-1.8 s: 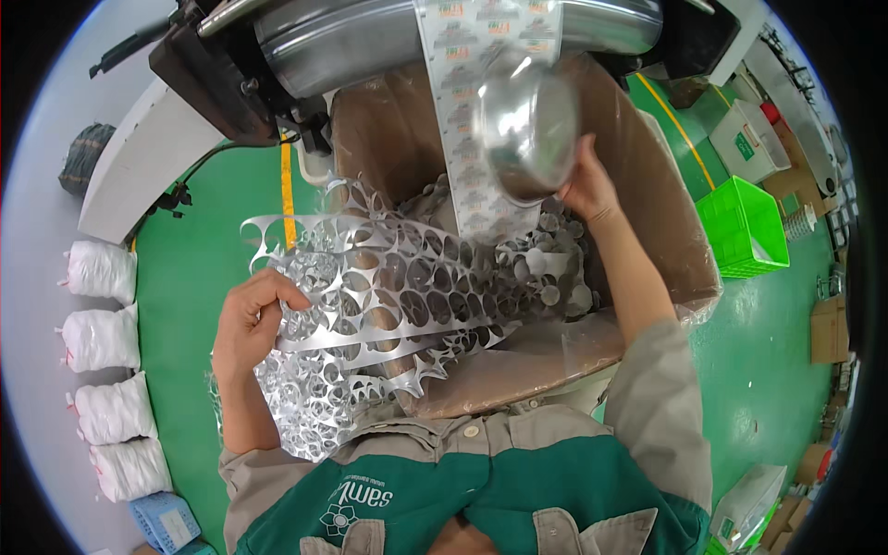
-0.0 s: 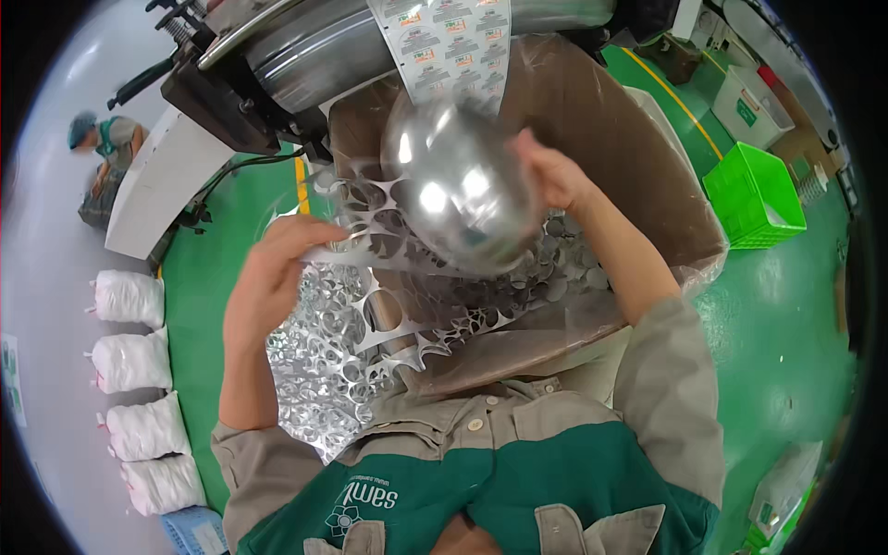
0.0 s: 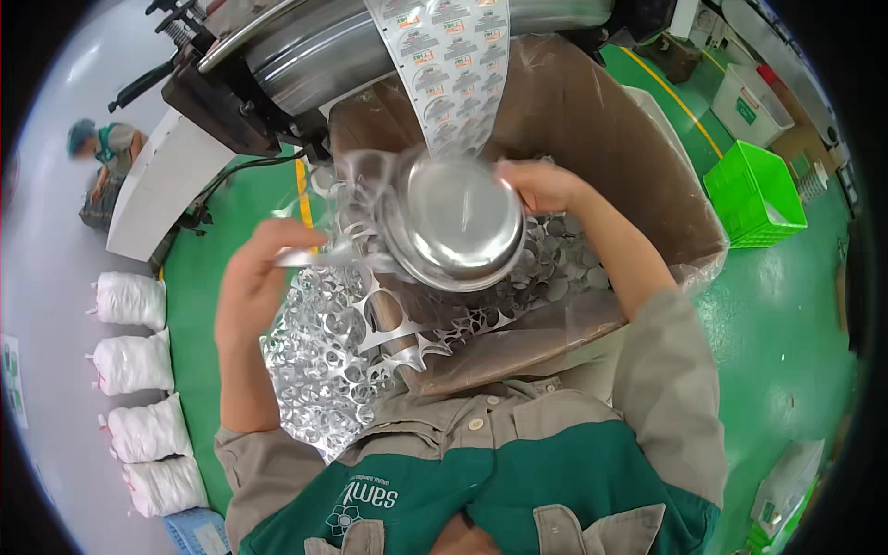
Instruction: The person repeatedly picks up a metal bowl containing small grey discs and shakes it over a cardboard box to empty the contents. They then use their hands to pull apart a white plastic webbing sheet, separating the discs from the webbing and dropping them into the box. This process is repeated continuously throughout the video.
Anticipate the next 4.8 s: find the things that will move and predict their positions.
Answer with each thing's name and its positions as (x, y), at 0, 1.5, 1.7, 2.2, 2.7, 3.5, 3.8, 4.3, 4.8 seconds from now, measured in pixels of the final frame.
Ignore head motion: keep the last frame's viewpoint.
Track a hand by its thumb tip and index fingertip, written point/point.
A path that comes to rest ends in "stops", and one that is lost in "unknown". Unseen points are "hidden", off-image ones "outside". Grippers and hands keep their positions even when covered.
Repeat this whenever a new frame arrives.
stainless steel bowl: (451, 222) (490, 171) (523, 93) (520, 179) (596, 228) (578, 217) (562, 233) (459, 216) (478, 155)
perforated silver webbing sheet: (355, 250) (403, 267) (402, 257) (401, 251) (371, 252) (298, 286) (402, 272) (388, 270) (398, 269)
left hand: (286, 267)/(317, 241) (391, 267)/(401, 230) (404, 263)/(411, 232) (390, 239)/(386, 234) (283, 256)/(290, 257) (88, 345)/(83, 334) (374, 277)/(364, 216) (324, 290)/(353, 280) (325, 279)/(346, 266)
right hand: (501, 164)/(486, 184) (533, 139)/(517, 120) (574, 96)/(541, 97) (531, 159)/(525, 144) (549, 241)/(546, 216) (550, 245)/(544, 221) (546, 226)/(545, 200) (491, 174)/(490, 184) (541, 111)/(517, 110)

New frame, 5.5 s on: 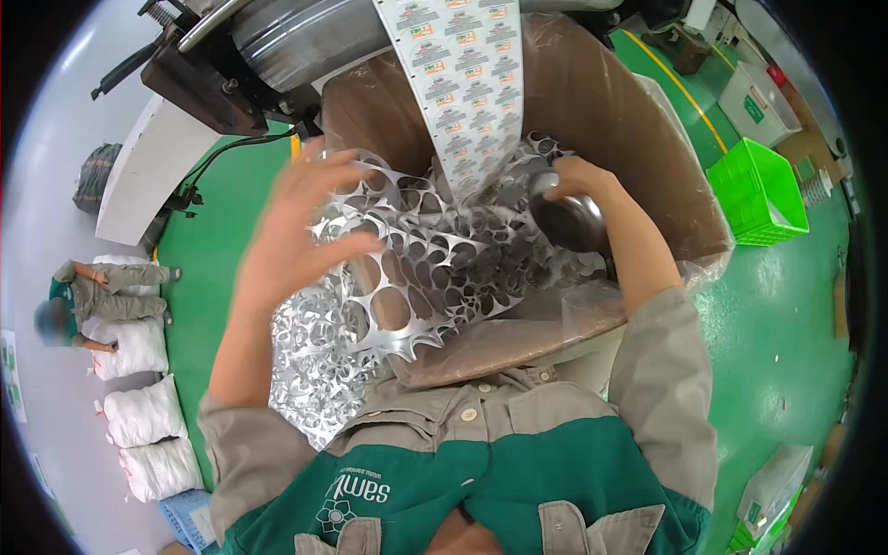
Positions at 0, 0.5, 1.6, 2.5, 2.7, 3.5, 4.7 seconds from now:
stainless steel bowl: (566, 212) (546, 129) (586, 221) (483, 221) (570, 230) (548, 183) hidden
perforated silver webbing sheet: (409, 257) (452, 250) (382, 203) (362, 199) (382, 199) (405, 221) (372, 205)
left hand: (377, 249)/(362, 174) (389, 254)/(429, 208) (351, 161)/(355, 153) (333, 147)/(344, 144) (346, 151)/(353, 148) (405, 190)/(395, 188) (256, 94)/(272, 92)
right hand: (554, 196)/(557, 173) (554, 108)/(557, 96) (545, 233)/(546, 212) (499, 193)/(509, 177) (550, 238)/(549, 211) (541, 173)/(542, 149) (507, 176)/(521, 154)

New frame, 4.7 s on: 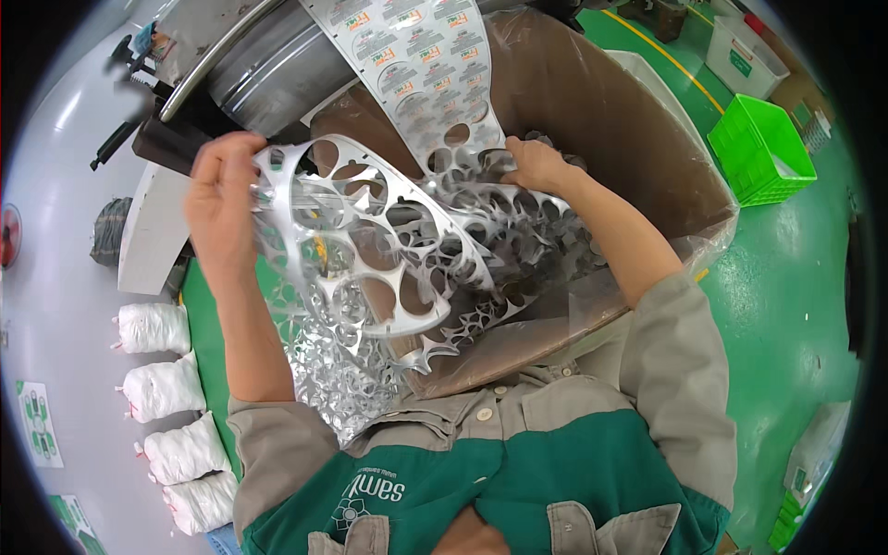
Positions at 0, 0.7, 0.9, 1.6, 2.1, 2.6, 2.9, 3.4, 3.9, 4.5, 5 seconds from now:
stainless steel bowl: hidden (536, 162) (480, 110) (485, 145) (509, 188) (526, 218) (506, 161) (535, 198) (555, 226) (514, 175) (563, 224)
perforated silver webbing sheet: (361, 236) (440, 257) (393, 232) (404, 244) (383, 235) (285, 239) (306, 235) (254, 245) (241, 251) (400, 256) (462, 293)
left hand: (239, 152)/(254, 147) (386, 281)/(370, 265) (355, 186)/(355, 193) (339, 244)/(362, 232) (276, 287)/(283, 286) (227, 231)/(225, 222) (255, 253)/(238, 267) (139, 259)/(133, 277) (115, 299)/(105, 290) (374, 256)/(348, 202) (424, 313)/(424, 273)
right hand: (504, 181)/(515, 156) (525, 160)/(533, 135) (541, 73)/(526, 66) (534, 104)/(516, 96) (534, 201)/(529, 185) (548, 176)/(545, 158) (520, 141)/(516, 124) (523, 191)/(521, 167) (557, 202)/(545, 187) (540, 137)/(519, 120) (532, 207)/(549, 195)

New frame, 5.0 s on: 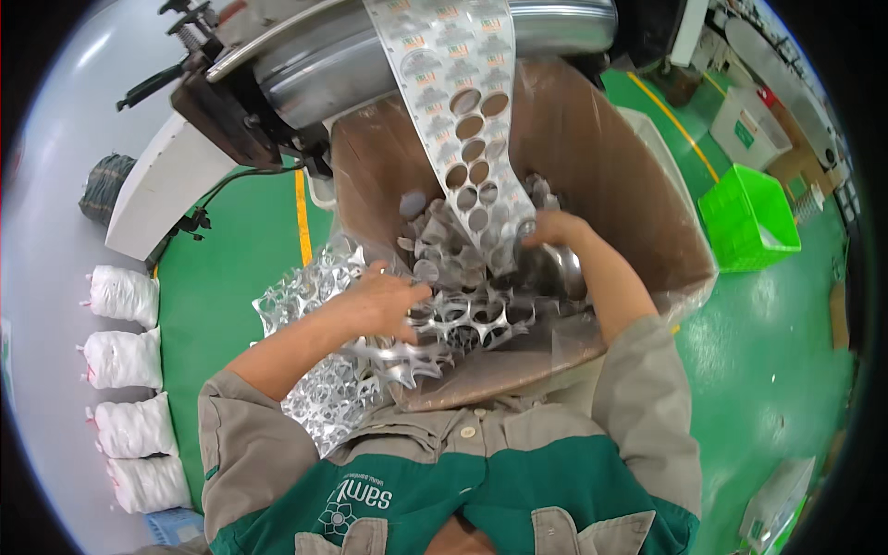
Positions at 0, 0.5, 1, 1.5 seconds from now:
stainless steel bowl: (551, 266) (497, 254) (492, 146) (538, 231)
perforated silver webbing sheet: (451, 316) (449, 276) (422, 259) (419, 261)
left hand: (413, 329)/(417, 292) (368, 289)/(396, 272) (354, 225)/(362, 199) (354, 242)/(370, 213)
right hand: (524, 246)/(542, 237) (494, 230)/(506, 219) (568, 115)/(549, 116) (526, 223)/(525, 198)

